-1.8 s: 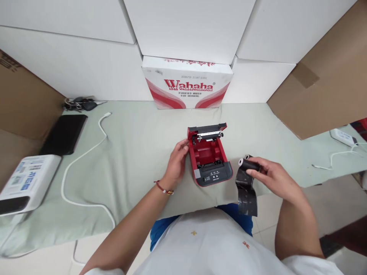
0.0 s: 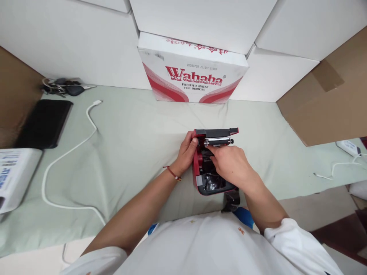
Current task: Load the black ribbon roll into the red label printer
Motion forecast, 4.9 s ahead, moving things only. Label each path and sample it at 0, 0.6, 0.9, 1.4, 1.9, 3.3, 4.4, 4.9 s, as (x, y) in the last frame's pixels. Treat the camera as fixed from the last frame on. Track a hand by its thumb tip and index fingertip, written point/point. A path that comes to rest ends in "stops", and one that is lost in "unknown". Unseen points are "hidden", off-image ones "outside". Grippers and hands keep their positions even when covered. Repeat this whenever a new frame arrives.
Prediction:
black ribbon roll with white core: (231, 198) (231, 198) (231, 198) (231, 198) (231, 198) (231, 198) (245, 198) (213, 155)
black ribbon roll with white core: (209, 155) (209, 157) (209, 157) hidden hidden (208, 157) (262, 179) (262, 179)
left hand: (196, 137)/(202, 138) (194, 143)/(197, 133) (180, 150)/(197, 128) (194, 175)/(209, 167) (200, 180)/(209, 168) (201, 177)/(195, 140) stops
right hand: (214, 157)/(205, 149) (223, 190)/(216, 184) (229, 195)/(223, 187) (235, 196)/(227, 190) (240, 190)/(232, 185) (215, 158)/(211, 157) (246, 198)/(236, 195) (219, 157)/(212, 151)

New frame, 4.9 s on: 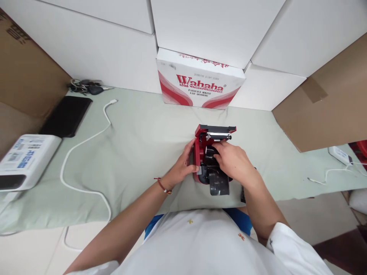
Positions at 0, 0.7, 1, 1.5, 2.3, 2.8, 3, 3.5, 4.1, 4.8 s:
black ribbon roll with white core: (212, 152) (210, 153) (210, 152) (209, 152) hidden hidden hidden hidden (210, 152) (248, 172)
left hand: (199, 169)/(197, 138) (200, 169)/(197, 138) (200, 169)/(197, 138) (199, 169)/(196, 138) (192, 164)/(207, 158) (196, 166)/(207, 160) (199, 168)/(203, 148) (200, 169)/(191, 138) (200, 167)/(194, 138) (200, 167)/(196, 138)
right hand: (218, 154)/(212, 149) (217, 162)/(209, 160) (212, 158)/(209, 155) (241, 140)/(242, 123) (238, 160)/(228, 156) (235, 162)/(227, 156) (234, 171)/(227, 160) (226, 191)/(218, 181) (215, 154)/(210, 152) (247, 178)/(243, 169)

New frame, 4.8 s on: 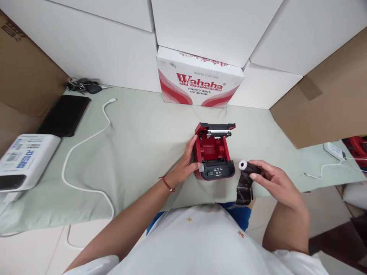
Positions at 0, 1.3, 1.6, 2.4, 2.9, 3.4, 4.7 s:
black ribbon roll with white core: (248, 167) (226, 187) stops
black ribbon roll with white core: hidden (283, 200) (229, 157) (210, 151) (211, 150) (211, 150) hidden
left hand: (201, 164)/(196, 136) (197, 161)/(195, 136) (199, 162)/(197, 136) (201, 162)/(196, 137) (210, 182)/(220, 174) (205, 179)/(217, 179) (209, 183)/(207, 161)
right hand: (247, 173)/(242, 165) (286, 203)/(270, 191) (230, 162)/(221, 152) (212, 154)/(205, 145) (236, 159)/(230, 152) (238, 140)/(226, 132) (251, 161)/(251, 153)

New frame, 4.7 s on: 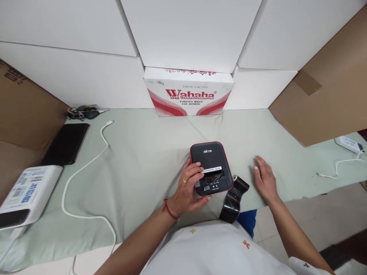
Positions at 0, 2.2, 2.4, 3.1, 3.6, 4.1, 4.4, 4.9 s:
black ribbon roll with white core: (240, 186) (240, 186) (240, 186) (240, 186) (256, 206) (207, 159) (209, 163) (210, 163)
black ribbon roll with white core: hidden (206, 163) (224, 163) (257, 172) stops
left hand: (210, 198)/(205, 176) (197, 176)/(191, 149) (197, 177)/(191, 149) (197, 177)/(191, 150) (197, 177)/(192, 151) (197, 177)/(192, 150) (196, 177)/(192, 150) (193, 177)/(182, 148)
right hand: (255, 167)/(254, 158) (204, 161)/(203, 158) (222, 165)/(218, 157) (251, 188)/(248, 185) (255, 207)/(242, 199) (212, 160)/(206, 157) (208, 156)/(202, 155) (237, 150)/(224, 139)

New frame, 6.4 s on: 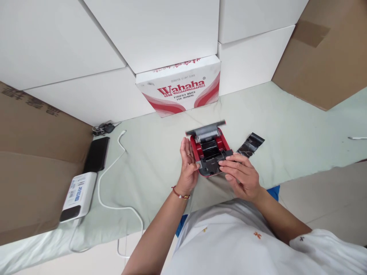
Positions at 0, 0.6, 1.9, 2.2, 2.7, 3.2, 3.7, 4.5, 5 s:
black ribbon roll with white core: (209, 146) (208, 146) (236, 139) stops
black ribbon roll with white core: (254, 141) (254, 141) (254, 141) (252, 142) (280, 167) (209, 146) stops
left hand: (202, 163)/(185, 138) (201, 164)/(191, 139) (200, 162)/(190, 139) (199, 162)/(191, 139) (200, 162)/(191, 139) (200, 162)/(190, 139) (200, 162)/(191, 139) (181, 140)/(175, 124) (190, 148)/(205, 147)
right hand: (227, 176)/(216, 172) (210, 140)/(207, 140) (242, 132)/(240, 127) (254, 135)/(252, 134) (284, 167)/(265, 158) (214, 144)/(204, 140) (206, 144)/(199, 143) (226, 177)/(212, 170) (225, 177)/(214, 170)

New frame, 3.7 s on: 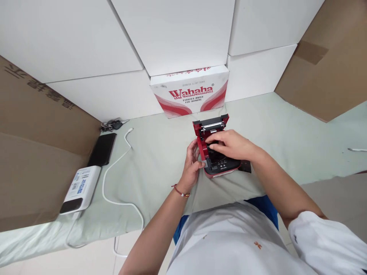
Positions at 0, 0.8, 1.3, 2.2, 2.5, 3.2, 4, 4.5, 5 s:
black ribbon roll with white core: (245, 166) (245, 166) (245, 166) (245, 166) (245, 166) (245, 166) (245, 166) (238, 145) (246, 153)
black ribbon roll with white core: (214, 147) (215, 146) (215, 146) (215, 146) (215, 146) (213, 148) (263, 150) (267, 150) (267, 150)
left hand: (205, 162)/(197, 140) (190, 138)/(185, 124) (198, 146)/(211, 147) (205, 163)/(187, 135) unknown
right hand: (212, 145)/(205, 144) (230, 178)/(218, 169) (229, 178)/(220, 169) (229, 177)/(220, 172) (229, 176)/(220, 173) (213, 148)/(210, 146) (257, 143)/(254, 140) (238, 148)/(230, 145) (249, 155)/(235, 150)

